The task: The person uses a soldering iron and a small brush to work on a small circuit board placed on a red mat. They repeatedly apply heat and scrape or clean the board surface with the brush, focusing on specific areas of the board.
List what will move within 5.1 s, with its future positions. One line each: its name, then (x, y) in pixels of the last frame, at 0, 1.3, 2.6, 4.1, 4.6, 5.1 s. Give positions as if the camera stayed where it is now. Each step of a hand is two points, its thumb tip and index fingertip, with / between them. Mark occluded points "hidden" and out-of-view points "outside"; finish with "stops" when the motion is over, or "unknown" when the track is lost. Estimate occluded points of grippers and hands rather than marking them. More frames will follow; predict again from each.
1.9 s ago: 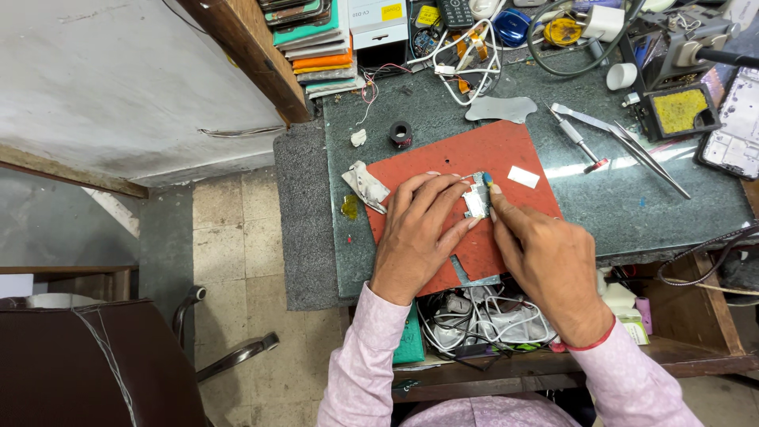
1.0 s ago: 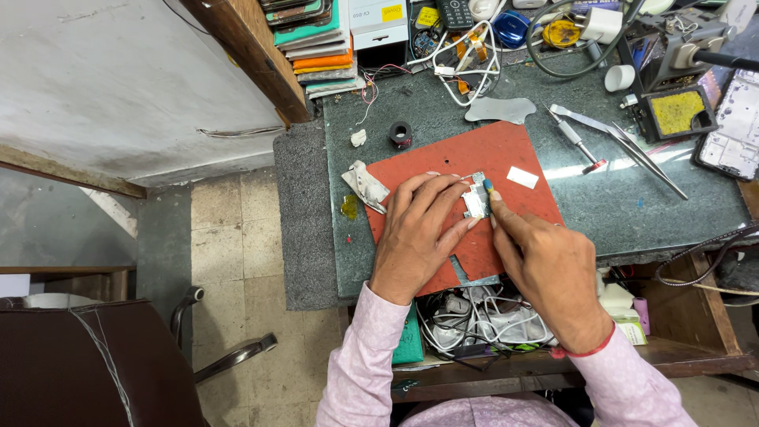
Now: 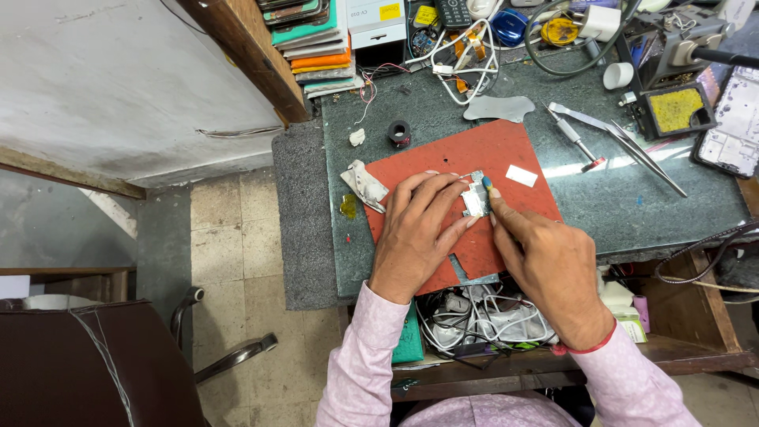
small brush with blue head and yellow-green handle: (490, 187) (494, 198) (489, 194) (485, 203) (480, 188) (479, 183)
right hand: (496, 224)/(491, 196) (500, 235)/(496, 207) (495, 231)/(491, 203) (494, 241)/(488, 213) (490, 225)/(486, 201) (486, 218)/(480, 194)

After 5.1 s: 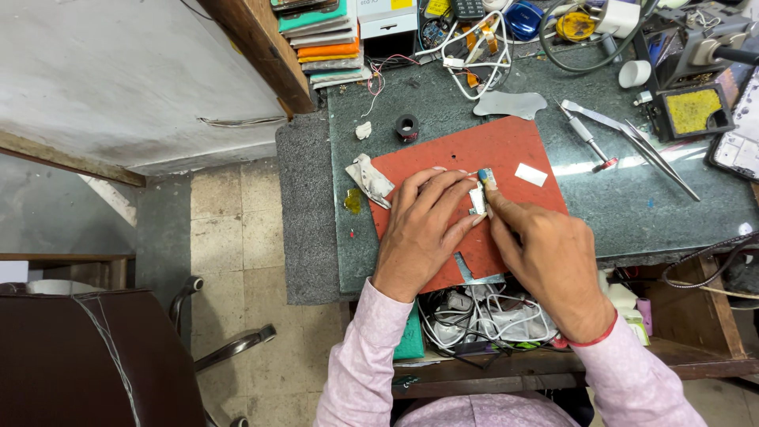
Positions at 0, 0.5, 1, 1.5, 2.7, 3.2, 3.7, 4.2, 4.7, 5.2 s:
small brush with blue head and yellow-green handle: (487, 181) (488, 182) (491, 189) (496, 201) (492, 182) (497, 191) (498, 196) (503, 199) (498, 198) (496, 203)
right hand: (493, 218)/(488, 194) (496, 221)/(490, 197) (500, 228)/(495, 203) (502, 242)/(495, 208) (499, 223)/(494, 194) (502, 231)/(498, 198) (503, 235)/(498, 204) (507, 236)/(503, 209) (506, 235)/(500, 205) (504, 241)/(497, 211)

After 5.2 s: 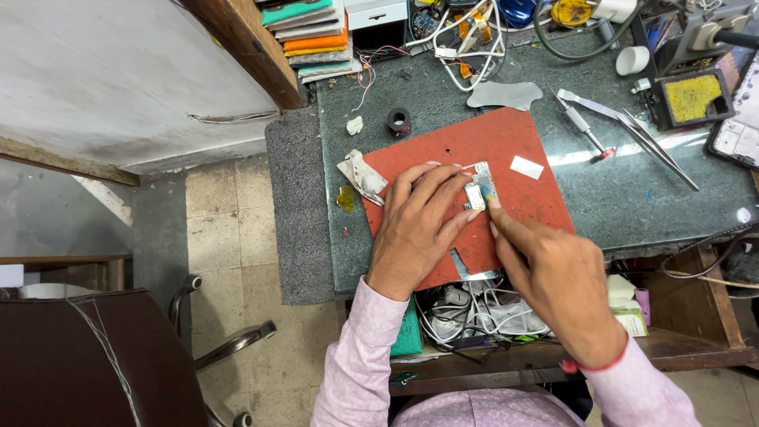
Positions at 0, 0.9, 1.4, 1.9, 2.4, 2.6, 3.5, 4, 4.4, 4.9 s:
small brush with blue head and yellow-green handle: (490, 197) (491, 208) (491, 207) (518, 207) (493, 222) (493, 215) (520, 217) (509, 210) (506, 216) (484, 218)
left hand: (472, 217)/(465, 174) (471, 217)/(464, 174) (471, 214)/(464, 173) (462, 214)/(472, 170) (463, 213)/(471, 170) (462, 212)/(471, 171) (466, 204)/(482, 171) (460, 206)/(477, 169) stops
right hand: (498, 235)/(491, 205) (499, 248)/(492, 215) (499, 248)/(494, 216) (554, 230)/(531, 198) (505, 239)/(497, 211) (509, 232)/(499, 211) (503, 219)/(498, 203) (501, 216)/(499, 198) (499, 222)/(500, 209) (496, 227)/(485, 211)

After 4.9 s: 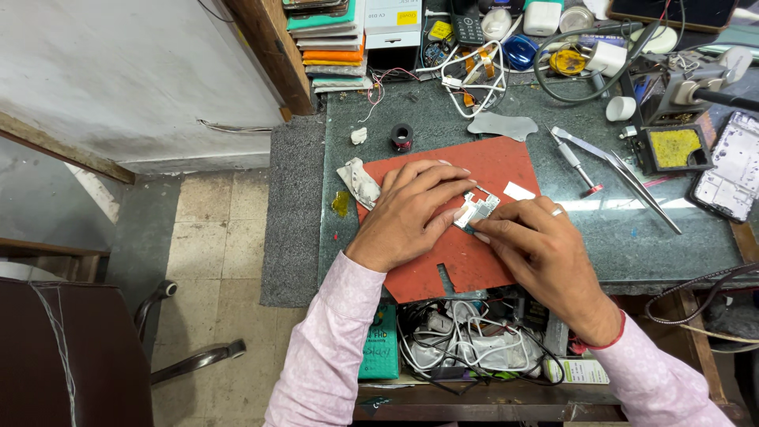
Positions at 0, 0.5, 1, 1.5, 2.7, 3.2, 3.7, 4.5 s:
small brush with blue head and yellow-green handle: (477, 231) (477, 223) (480, 224) (487, 219) (481, 226) (481, 225) (486, 222) (481, 225)
right hand: (487, 242)/(478, 224) (491, 228)/(480, 221) (502, 224)/(482, 219) (504, 218)/(489, 217) (506, 228)/(490, 223) (507, 229)/(491, 223) (514, 225)/(495, 220) (506, 231)/(488, 224)

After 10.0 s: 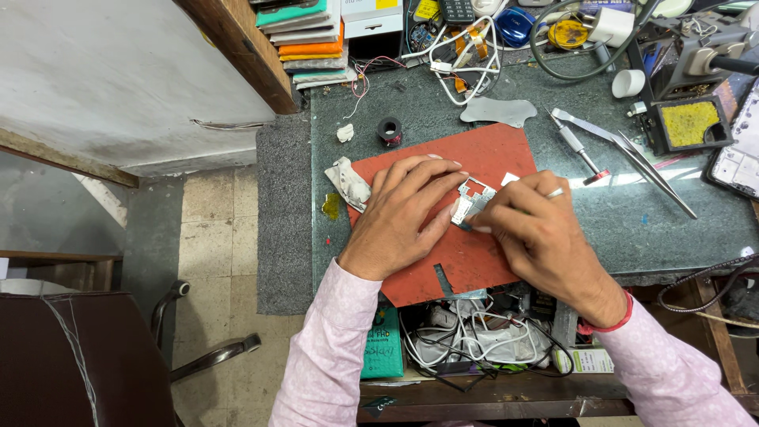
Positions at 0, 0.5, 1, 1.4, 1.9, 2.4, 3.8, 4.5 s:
small brush with blue head and yellow-green handle: (470, 227) (467, 233) (470, 225) (481, 207) (483, 206) (474, 214) (487, 201) (492, 196)
right hand: (497, 227)/(480, 222) (493, 230)/(480, 228) (498, 227)/(479, 223) (505, 219)/(483, 213) (511, 214)/(486, 209) (497, 217)/(484, 208) (521, 207)/(499, 196) (531, 212)/(501, 201)

